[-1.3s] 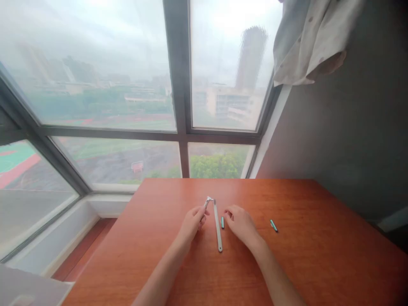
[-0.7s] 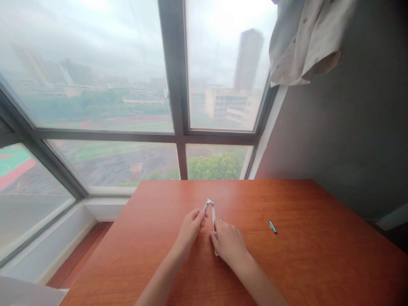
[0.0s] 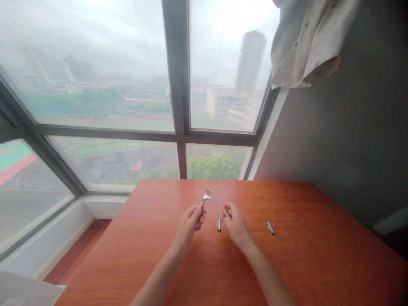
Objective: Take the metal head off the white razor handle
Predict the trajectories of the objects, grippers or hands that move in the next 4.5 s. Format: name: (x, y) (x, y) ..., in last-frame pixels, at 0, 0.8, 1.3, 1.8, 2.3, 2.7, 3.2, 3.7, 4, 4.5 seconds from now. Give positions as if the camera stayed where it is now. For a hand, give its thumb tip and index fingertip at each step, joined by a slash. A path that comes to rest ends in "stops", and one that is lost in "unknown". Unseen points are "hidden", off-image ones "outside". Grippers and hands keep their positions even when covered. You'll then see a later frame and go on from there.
right hand: (225, 215)/(221, 210) (224, 207)/(218, 208) (226, 207)/(222, 209) stops

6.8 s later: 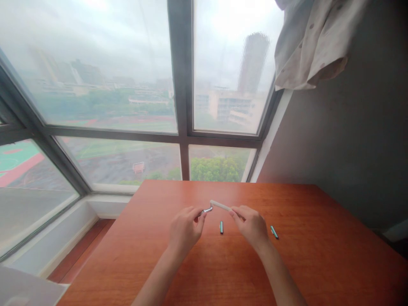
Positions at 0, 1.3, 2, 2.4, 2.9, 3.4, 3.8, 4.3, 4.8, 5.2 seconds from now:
left hand: (204, 213)/(206, 214) (203, 214)/(205, 214) (202, 213)/(204, 215) (205, 214)/(207, 217) (207, 213)/(208, 218) (205, 211)/(207, 217) (204, 211)/(207, 212) (202, 208)/(205, 206) stops

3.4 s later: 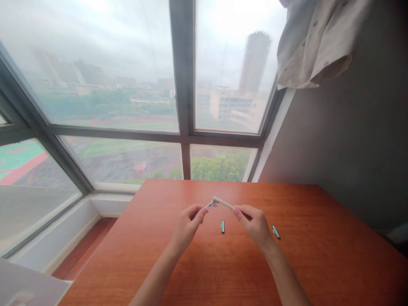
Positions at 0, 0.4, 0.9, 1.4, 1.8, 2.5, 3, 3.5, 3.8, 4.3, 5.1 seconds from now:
left hand: (206, 210)/(208, 216) (206, 210)/(208, 211) (204, 208)/(206, 205) (204, 208)/(206, 207) (203, 208)/(206, 205) (202, 207)/(205, 205) (205, 209)/(208, 207) stops

